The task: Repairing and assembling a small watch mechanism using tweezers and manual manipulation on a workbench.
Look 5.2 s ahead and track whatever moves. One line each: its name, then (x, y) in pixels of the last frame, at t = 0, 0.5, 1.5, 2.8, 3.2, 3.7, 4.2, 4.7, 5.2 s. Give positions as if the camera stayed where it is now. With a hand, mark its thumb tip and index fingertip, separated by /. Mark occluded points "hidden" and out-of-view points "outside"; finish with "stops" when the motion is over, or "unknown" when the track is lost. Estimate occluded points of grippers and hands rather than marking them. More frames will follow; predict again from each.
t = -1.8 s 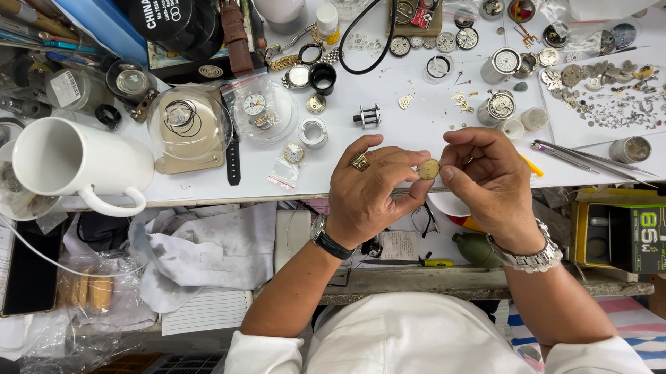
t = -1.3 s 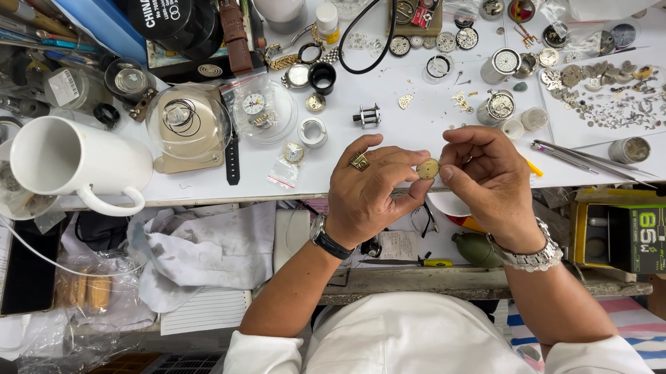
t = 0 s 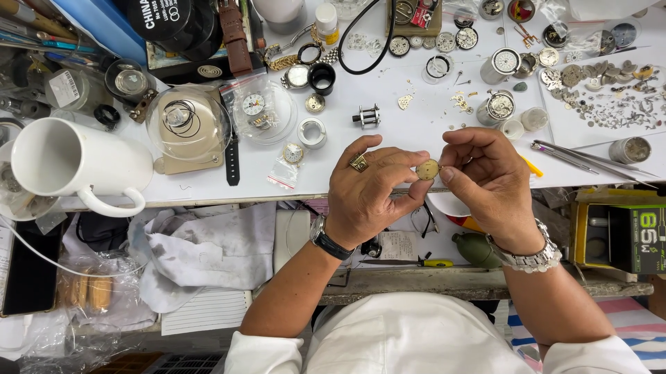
small watch movement with gold dial: (427, 169) (427, 169) (427, 169) (426, 169) (427, 169) (426, 169) (427, 168) (426, 161) (427, 150)
left hand: (427, 177)/(415, 177) (426, 178)/(415, 178) (427, 178)/(415, 177) (427, 178)/(415, 178) (427, 178)/(416, 178) (428, 177)/(415, 177) (428, 177)/(416, 177) (428, 168)/(414, 162) (424, 157)/(418, 146)
right hand: (444, 169)/(452, 136) (443, 169)/(451, 138) (448, 168)/(451, 139) (447, 166)/(453, 137) (443, 168)/(453, 138) (446, 167)/(451, 138) (444, 169)/(452, 138) (474, 166)/(484, 140) (605, 157)/(619, 142)

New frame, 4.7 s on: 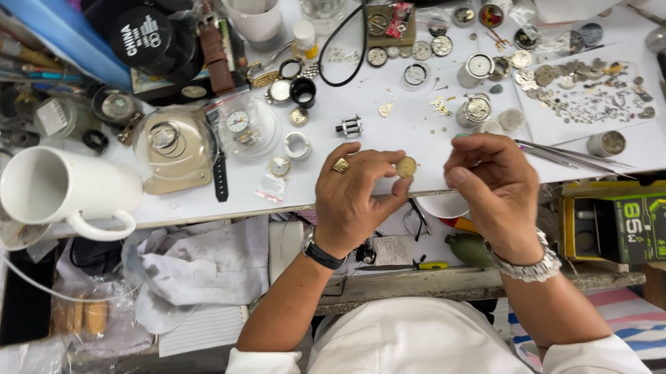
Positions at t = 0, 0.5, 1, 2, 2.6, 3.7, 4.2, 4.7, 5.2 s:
small watch movement with gold dial: (406, 167) (407, 155) (408, 155) (408, 154) (403, 153) stops
steel tweezers: (572, 155) (572, 155) (581, 148) (665, 141) (556, 84) (511, 83) (512, 123) (530, 61) (512, 48)
left hand: (408, 173)/(394, 168) (406, 162)/(398, 152) (409, 167)/(399, 153) (407, 161)/(399, 145) (402, 161)/(394, 148) (398, 162)/(390, 151) stops
right hand: (453, 169)/(461, 143) (579, 152)/(592, 137) (577, 160)/(574, 137) (610, 153)/(630, 127) (516, 98)/(536, 81) (487, 90)/(493, 88) (483, 136)/(491, 122) (502, 78)/(509, 71) (491, 68)/(495, 66)

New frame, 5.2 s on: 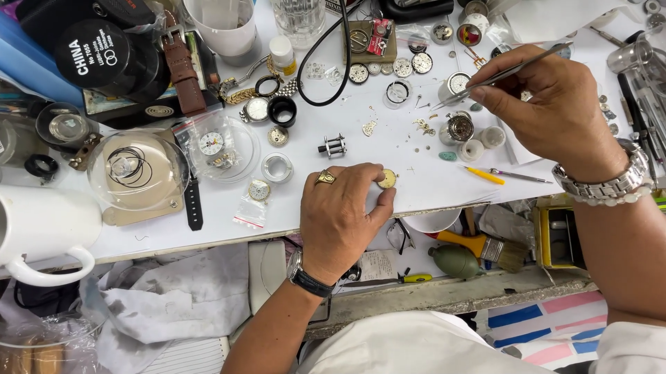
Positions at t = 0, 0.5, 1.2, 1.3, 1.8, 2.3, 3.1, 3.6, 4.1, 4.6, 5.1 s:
steel tweezers: (499, 77) (505, 68) (525, 214) (480, 220) (453, 232) (452, 230) (450, 233) (455, 233) (453, 234) (458, 228) (458, 229)
left hand: (383, 184)/(376, 177) (384, 186)/(376, 182) (389, 192)/(379, 178) stops
right hand: (474, 91)/(478, 88) (477, 88)/(483, 85) (504, 206)/(513, 188) (469, 214)/(482, 204) (438, 216)/(443, 216) (438, 214)/(441, 215) (439, 221)/(437, 221) (439, 217)/(445, 216) (441, 218)/(436, 221) (441, 213)/(448, 213) (442, 213)/(446, 213)

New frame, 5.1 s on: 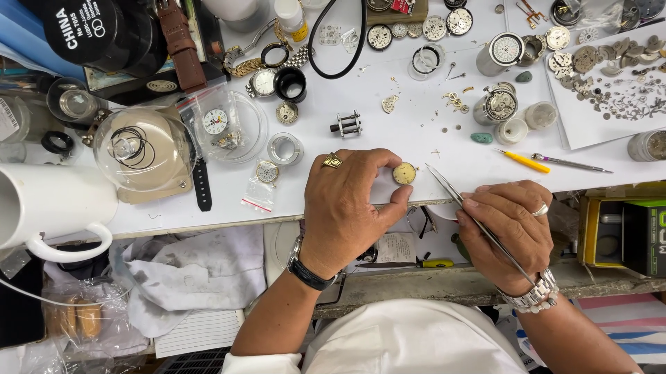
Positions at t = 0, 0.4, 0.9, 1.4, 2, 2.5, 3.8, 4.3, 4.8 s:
steel tweezers: (481, 225) (480, 225) (455, 237) stops
right hand: (464, 206)/(468, 207) (464, 206)/(467, 208) (439, 216)/(441, 219) (439, 216)/(440, 218) (442, 217)/(443, 219) (441, 216)/(442, 218) stops

